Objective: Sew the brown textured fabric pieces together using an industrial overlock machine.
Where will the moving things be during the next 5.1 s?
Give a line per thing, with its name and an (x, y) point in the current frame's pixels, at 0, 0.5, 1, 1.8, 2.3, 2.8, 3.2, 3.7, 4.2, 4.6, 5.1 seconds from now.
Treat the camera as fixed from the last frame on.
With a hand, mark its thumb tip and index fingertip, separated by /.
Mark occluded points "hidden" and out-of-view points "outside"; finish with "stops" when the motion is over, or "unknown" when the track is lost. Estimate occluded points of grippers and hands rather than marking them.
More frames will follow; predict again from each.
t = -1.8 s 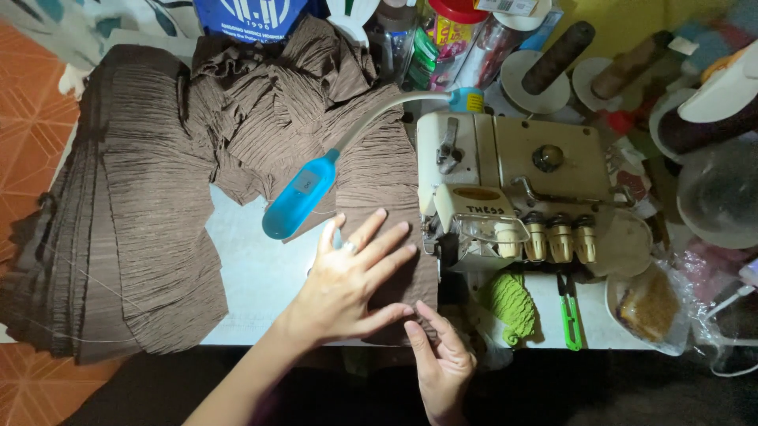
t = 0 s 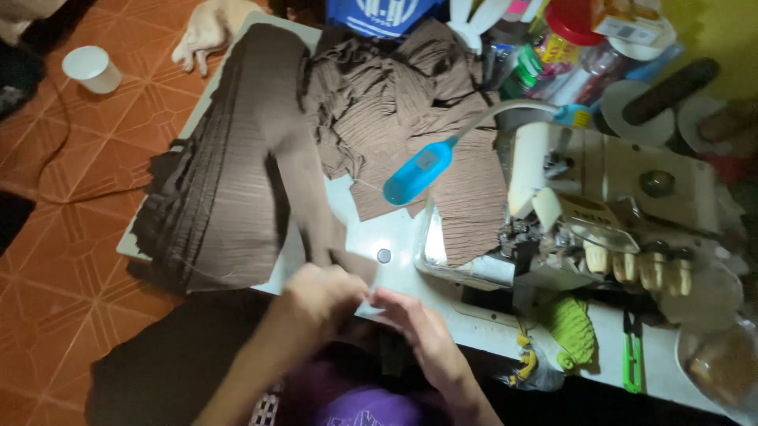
brown textured fabric strip: (306, 189) (441, 323) (466, 361) (483, 317) (491, 318) (473, 286) (472, 257) (478, 232) (484, 206) (481, 194) (475, 205)
right hand: (412, 300)/(376, 294) (440, 263)/(426, 241) (499, 280)/(507, 259) (445, 339)/(451, 315) (459, 340)/(475, 321) (451, 350)/(477, 328) (453, 343)/(475, 322) (473, 335)/(496, 314) (483, 300)/(496, 280) (493, 291)/(501, 263) (626, 371)/(634, 363)

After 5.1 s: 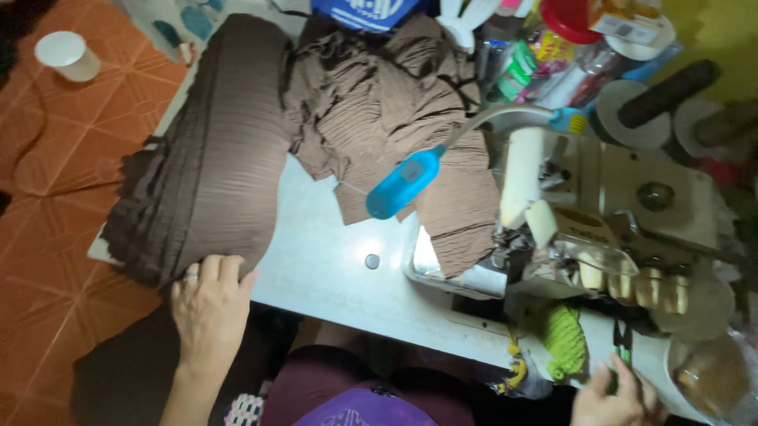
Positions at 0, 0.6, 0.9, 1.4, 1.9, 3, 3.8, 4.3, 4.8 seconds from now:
green thread snips: (619, 361) (634, 369) stops
brown textured fabric strip: (235, 160) (379, 332) (439, 337) (466, 332) (455, 322) (447, 276) (464, 257) (455, 203) (458, 186)
left hand: (254, 278)/(238, 267) outside (470, 329)/(466, 273) (472, 378)/(485, 342) (466, 324)/(481, 277) (484, 211)/(483, 154) (477, 289)/(484, 228) (476, 209)/(475, 154) (373, 192)/(367, 196)
right hand: (606, 365)/(614, 357) (384, 393)/(379, 383) (447, 334)/(437, 308) (494, 318)/(476, 309) (443, 329)/(434, 330) (439, 345)/(459, 322) (456, 330)/(477, 308) (470, 292)/(477, 267) (453, 318)/(457, 286)

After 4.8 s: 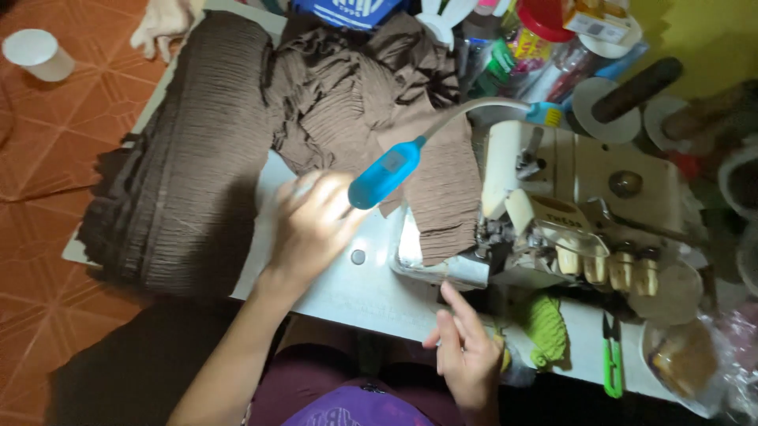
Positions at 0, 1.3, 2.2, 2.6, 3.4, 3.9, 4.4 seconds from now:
brown textured fabric strip: (213, 160) (442, 306) (449, 321) (444, 293) (446, 252) (454, 233) (449, 209)
left hand: (361, 192)/(354, 195) (459, 360)/(473, 307) (463, 291)/(476, 245) (475, 241)/(476, 182) (388, 187)/(376, 152) (460, 293)/(464, 237) (450, 220)/(438, 179)
right hand: (443, 316)/(446, 284) (431, 343)/(425, 321) (427, 349)/(424, 333) (427, 350)/(433, 335) (449, 334)/(474, 308) (457, 307)/(470, 283) (468, 300)/(475, 269)

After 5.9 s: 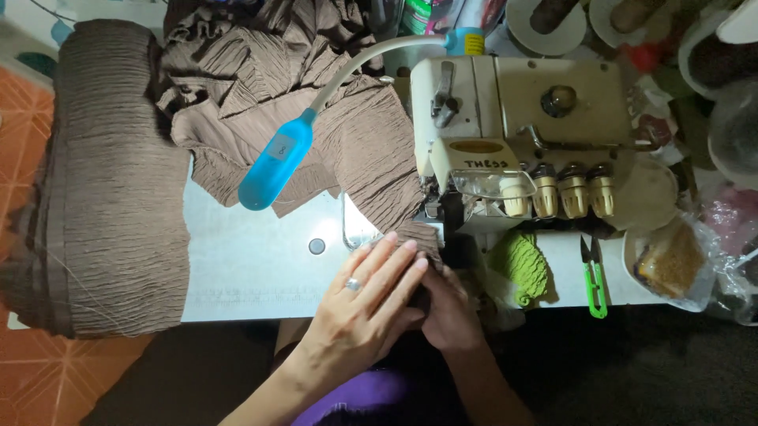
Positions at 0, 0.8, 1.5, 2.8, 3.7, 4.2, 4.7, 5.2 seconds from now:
brown textured fabric strip: (415, 278) (412, 288) (403, 263) (400, 203) (365, 145) (385, 156) stops
brown textured fabric strip: (124, 183) (124, 183) (124, 183) (124, 183) (124, 183) (130, 179) (319, 338) (408, 280)
left hand: (420, 310)/(423, 261) (421, 273)/(417, 218) (419, 247)/(412, 178) (419, 215)/(411, 157) (320, 137)/(313, 102) (154, 299)/(148, 305) (359, 401)/(344, 425) (424, 328)/(430, 274)
right hand: (418, 260)/(405, 244) (400, 293)/(390, 282) (405, 315)/(444, 275) (422, 282)/(438, 252) (407, 259)/(413, 220) (348, 312)/(337, 295) (257, 257)/(231, 256) (419, 291)/(403, 277)

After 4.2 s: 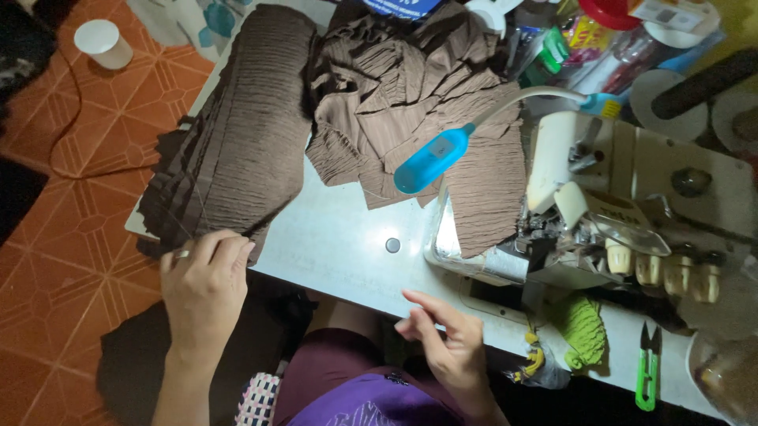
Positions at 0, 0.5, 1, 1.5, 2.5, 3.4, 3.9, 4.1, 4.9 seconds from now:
brown textured fabric strip: (255, 136) (370, 327) (468, 302) (475, 315) (471, 262) (485, 237) (494, 200) (493, 188) (486, 197)
left hand: (248, 242)/(243, 246) (386, 401)/(366, 419) (483, 350)/(508, 300) (493, 299)/(515, 258) (513, 185)/(508, 130) (498, 284)/(510, 225) (505, 222)/(509, 155) (501, 201)/(498, 138) (279, 250)/(258, 241)
right hand: (413, 311)/(405, 292) (367, 233)/(336, 225) (472, 317)/(459, 299) (466, 317)/(461, 297) (454, 340)/(476, 312) (486, 306)/(512, 281) (509, 279)/(516, 253) (505, 282)/(517, 253) (421, 325)/(413, 308)

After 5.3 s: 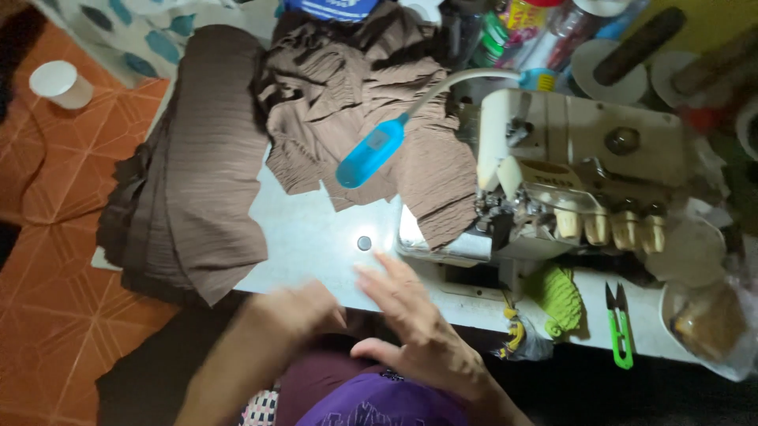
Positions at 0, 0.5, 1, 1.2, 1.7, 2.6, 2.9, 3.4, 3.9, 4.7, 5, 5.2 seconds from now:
brown textured fabric strip: (216, 166) (216, 166) (225, 162) (257, 194) (473, 349) (481, 327) (494, 319) (492, 309) (464, 270) (462, 263) (450, 249) (448, 233)
left hand: (331, 338)/(337, 326) (292, 311)/(280, 288) (229, 301)/(220, 291) (304, 305)/(320, 259) (208, 332)/(240, 295) (454, 290)/(470, 295) (493, 361)/(496, 301) (457, 286)/(467, 294) (472, 205)/(462, 206) (468, 253)/(475, 185) (470, 206)/(469, 144) (468, 177)/(456, 118)
right hand: (348, 349)/(362, 282) (338, 301)/(328, 281) (292, 256)/(294, 261) (332, 310)/(355, 307) (512, 293)/(504, 295) (445, 332)/(469, 283) (494, 292)/(491, 283) (429, 327)/(455, 281) (433, 307)/(431, 293) (449, 309)/(485, 280) (440, 317)/(459, 292) (442, 315)/(448, 300)

